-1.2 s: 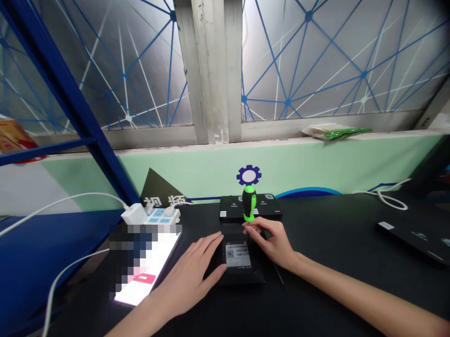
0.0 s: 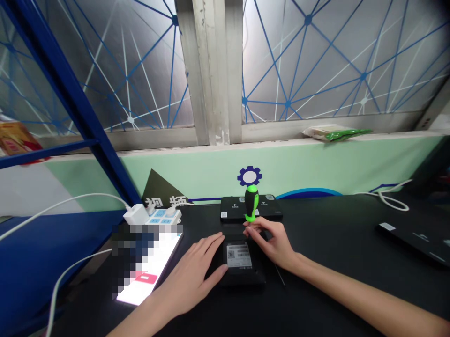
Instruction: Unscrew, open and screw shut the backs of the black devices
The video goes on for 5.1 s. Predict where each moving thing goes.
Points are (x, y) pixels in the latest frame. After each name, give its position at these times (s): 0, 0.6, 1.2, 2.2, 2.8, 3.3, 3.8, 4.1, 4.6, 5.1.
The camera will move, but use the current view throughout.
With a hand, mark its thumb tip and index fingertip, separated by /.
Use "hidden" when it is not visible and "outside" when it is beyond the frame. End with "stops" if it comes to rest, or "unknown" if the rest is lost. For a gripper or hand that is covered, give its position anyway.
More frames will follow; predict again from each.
bright green and black screwdriver: (251, 212) (265, 206) (264, 202) (253, 209) (256, 207) (252, 210) (256, 209) (252, 208) (255, 206) (256, 208)
left hand: (224, 268)/(227, 237) (223, 261)/(229, 242) (220, 259)/(221, 230) (226, 265)/(225, 233) stops
right hand: (249, 230)/(246, 231) (255, 222)/(252, 223) (254, 221)/(252, 221) (250, 225)/(246, 226) (250, 228)/(245, 225) (249, 228)/(247, 232) (251, 227)/(244, 225) (249, 227)/(246, 229) (251, 227)/(247, 231) (251, 227)/(243, 223)

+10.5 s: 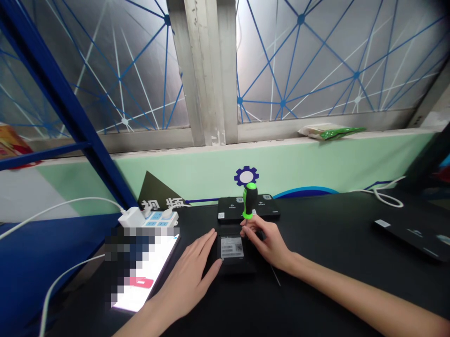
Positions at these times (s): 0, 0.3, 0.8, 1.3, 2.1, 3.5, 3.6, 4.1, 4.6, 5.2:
right hand: (246, 229)/(242, 228) (247, 228)/(241, 225) (249, 229)/(239, 226) (248, 229)/(241, 233) (246, 229)/(241, 233) (246, 228)/(238, 229) (246, 228)/(238, 229) (247, 228)/(239, 229) (246, 229)/(240, 234) (246, 230)/(242, 238)

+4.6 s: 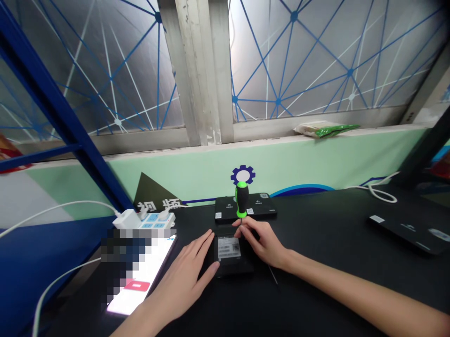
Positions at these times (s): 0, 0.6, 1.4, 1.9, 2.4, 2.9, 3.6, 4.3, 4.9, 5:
bright green and black screwdriver: (242, 208) (241, 209) (243, 209) (244, 209) (242, 208) (280, 198) (278, 237) (273, 244) hidden hidden
left hand: (216, 265)/(216, 234) (217, 266)/(216, 234) (215, 266)/(216, 234) (216, 266)/(216, 234) (216, 267)/(216, 234) (215, 267)/(214, 235) (215, 265)/(216, 234) (210, 260)/(211, 234) (204, 260)/(209, 237) (204, 260)/(210, 238)
right hand: (243, 228)/(236, 234) (242, 230)/(238, 238) (242, 228)/(239, 234) (242, 228)/(237, 233) (238, 227)/(237, 231) (265, 206)/(261, 217) (266, 229)/(286, 237) (263, 225)/(281, 239) (241, 285)/(226, 234) (239, 287)/(225, 229)

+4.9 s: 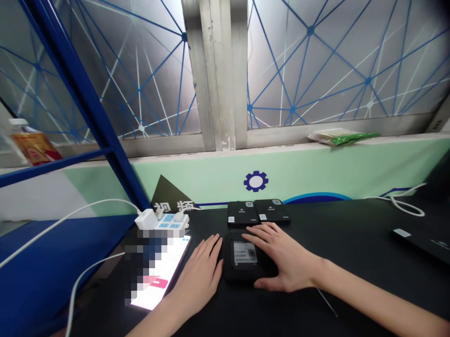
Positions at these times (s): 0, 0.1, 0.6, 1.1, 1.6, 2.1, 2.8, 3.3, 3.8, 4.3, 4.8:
black set-top box: (245, 256) (245, 255) (249, 252) (246, 251) (247, 261) (237, 261) (227, 257) (219, 255) (215, 245) (211, 233) (212, 227)
left hand: (221, 260)/(225, 238) (221, 260)/(226, 239) (223, 258)/(226, 240) (219, 253)/(224, 239) (219, 240)/(229, 246) (223, 252)/(224, 237) (224, 266)/(233, 254) (232, 276)/(223, 249) (222, 261)/(217, 238) (217, 252)/(214, 234) (225, 259)/(219, 238)
right hand: (258, 287)/(243, 236) (257, 289)/(241, 231) (260, 288)/(245, 225) (254, 269)/(244, 227) (267, 271)/(251, 268) (259, 277)/(248, 277) (253, 251)/(242, 241) (251, 250)/(242, 228) (248, 249)/(243, 225) (249, 250)/(243, 226) (250, 245)/(245, 223)

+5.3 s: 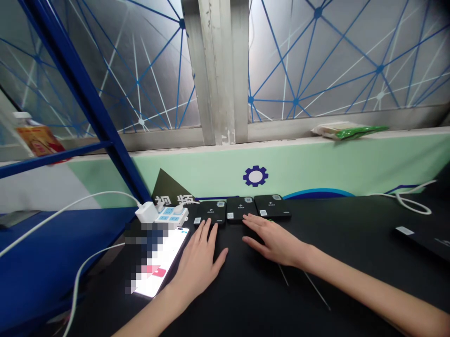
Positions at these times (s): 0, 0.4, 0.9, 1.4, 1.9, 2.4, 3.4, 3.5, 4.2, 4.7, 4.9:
black set-top box: (242, 209) (240, 211) (240, 213) (239, 222) (238, 235) (239, 249) (243, 248) (242, 245) (238, 249) (238, 270) (238, 270)
left hand: (225, 248)/(218, 225) (225, 247)/(218, 223) (223, 249)/(218, 224) (224, 250)/(217, 224) (218, 242)/(219, 223) (223, 254)/(222, 233) (219, 238)/(223, 229) (218, 236)/(224, 229) (221, 236)/(226, 241) (226, 250)/(228, 247) (226, 251)/(229, 244)
right hand: (245, 241)/(242, 221) (245, 246)/(241, 224) (261, 246)/(240, 234) (261, 251)/(245, 248) (261, 266)/(248, 269) (256, 267)/(241, 255) (252, 270)/(246, 225) (252, 265)/(245, 223) (260, 256)/(250, 247) (261, 311)/(250, 282) (262, 316)/(249, 285)

